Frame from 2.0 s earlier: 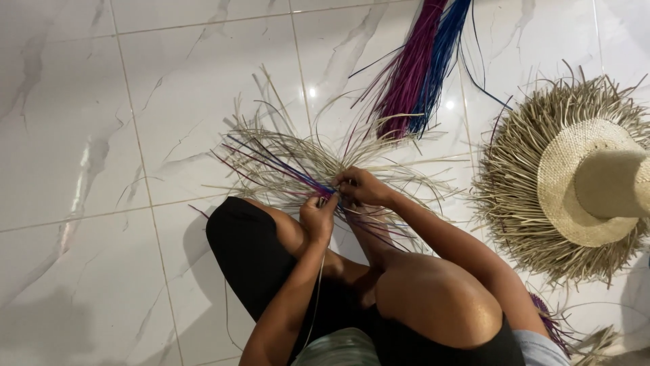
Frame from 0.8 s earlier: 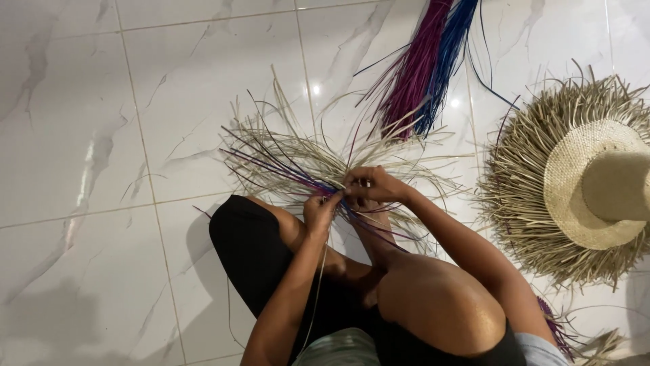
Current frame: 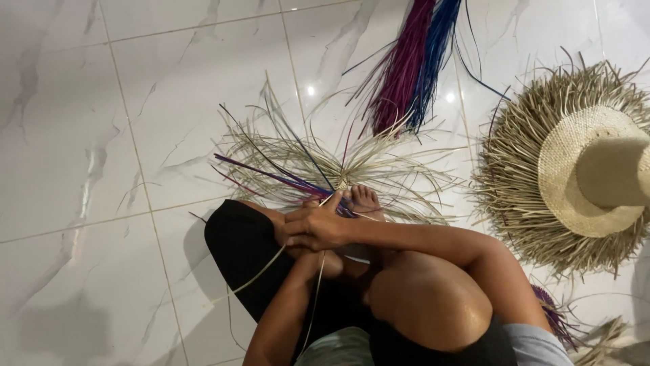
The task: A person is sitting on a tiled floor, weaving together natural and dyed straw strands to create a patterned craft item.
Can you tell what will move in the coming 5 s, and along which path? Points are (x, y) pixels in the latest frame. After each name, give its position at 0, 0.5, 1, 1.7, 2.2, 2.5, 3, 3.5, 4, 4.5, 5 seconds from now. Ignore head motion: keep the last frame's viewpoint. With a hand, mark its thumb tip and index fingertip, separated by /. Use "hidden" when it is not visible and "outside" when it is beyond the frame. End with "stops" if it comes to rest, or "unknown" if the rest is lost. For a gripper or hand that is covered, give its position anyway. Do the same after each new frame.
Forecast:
unfinished weaving of natural, purple and blue straw: (334, 187) (333, 177) (326, 177) (321, 173) (324, 176) (330, 178) (332, 177) (332, 176) (331, 175) (328, 174) (327, 171)
left hand: (321, 205)/(316, 207) (341, 184)/(327, 181) (340, 183)/(321, 172) (317, 185)/(313, 182) (314, 187)/(312, 188) (318, 186)/(317, 188) (326, 190)/(324, 190) (326, 188)/(327, 190) (324, 186)/(324, 189) (320, 186)/(321, 187) (320, 184)/(322, 184)
right hand: (288, 243)/(283, 241) (334, 182)/(331, 167) (323, 188)/(324, 175) (322, 182)/(330, 171) (331, 184)/(330, 173) (332, 181)/(330, 169) (327, 183)/(331, 172) stops

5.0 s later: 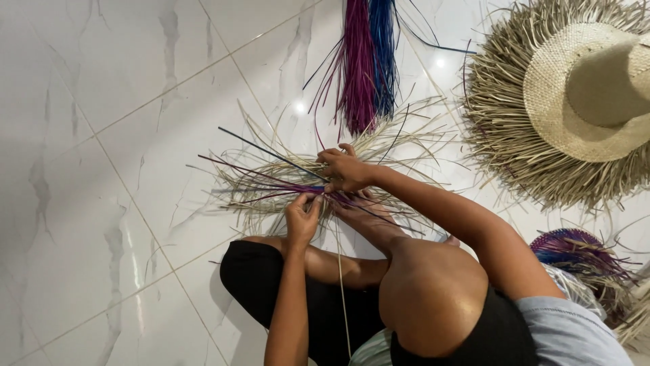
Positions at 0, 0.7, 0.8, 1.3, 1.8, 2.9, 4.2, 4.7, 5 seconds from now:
right hand: (326, 194)/(329, 180) (320, 190)/(321, 172) (311, 182)/(314, 164) (306, 194)/(309, 186) (322, 198)/(323, 194) (329, 209)/(329, 210) (305, 186)/(307, 182) (330, 198)/(334, 196) (331, 210)/(338, 208)

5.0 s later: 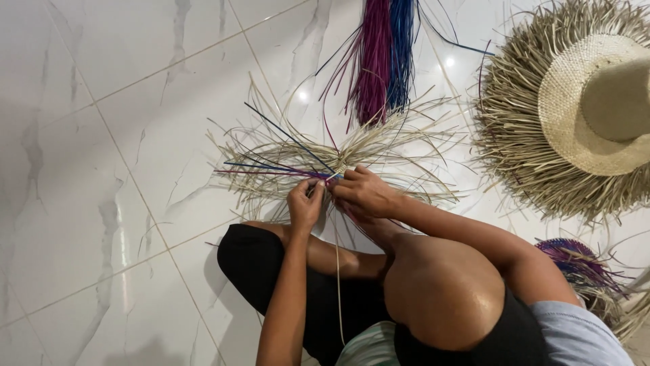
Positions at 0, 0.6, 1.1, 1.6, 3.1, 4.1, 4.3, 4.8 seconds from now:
right hand: (335, 198)/(342, 197) (337, 201)/(342, 201) (338, 202)/(343, 200) (338, 193)/(347, 190) (339, 196)/(338, 194) (314, 177)/(316, 172) (321, 175)/(320, 169) (341, 201)/(346, 200)

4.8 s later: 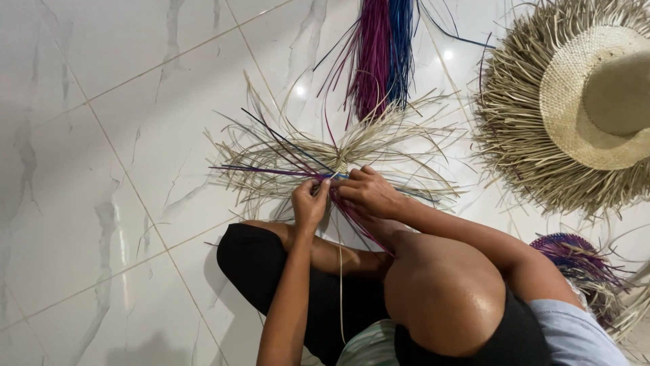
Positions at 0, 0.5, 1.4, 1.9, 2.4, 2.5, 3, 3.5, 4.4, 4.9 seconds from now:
right hand: (340, 198)/(345, 197) (338, 192)/(341, 190) (328, 170)/(324, 167) (317, 178)/(318, 172) (317, 181)/(318, 176) (317, 178)/(319, 174) (340, 195)/(342, 192) (344, 195)/(344, 192) (329, 166)/(325, 163) (319, 176)/(320, 170)

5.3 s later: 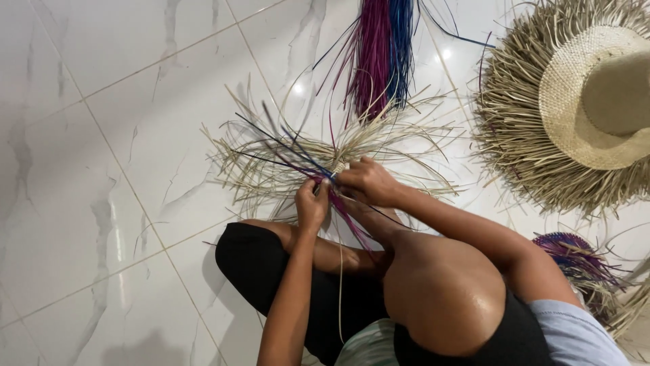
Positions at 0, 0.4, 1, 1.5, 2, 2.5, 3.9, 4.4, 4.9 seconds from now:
right hand: (339, 189)/(343, 186) (341, 190)/(344, 190) (340, 195)/(337, 190) (320, 165)/(321, 164) (330, 170)/(333, 168) (344, 200)/(348, 200) (321, 169)/(325, 165) (318, 166)/(322, 164) (319, 157)/(319, 154)

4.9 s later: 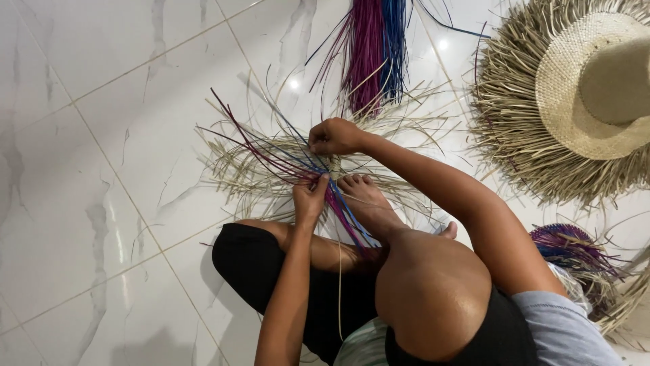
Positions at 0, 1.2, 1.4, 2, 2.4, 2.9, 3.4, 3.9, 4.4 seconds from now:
right hand: (314, 152)/(313, 149) (327, 168)/(325, 162) (342, 196)/(346, 194) (345, 177)/(350, 177) (343, 185)/(345, 178) (346, 190)/(347, 189) (333, 167)/(330, 162) (324, 166)/(327, 161) (350, 192)/(352, 195)

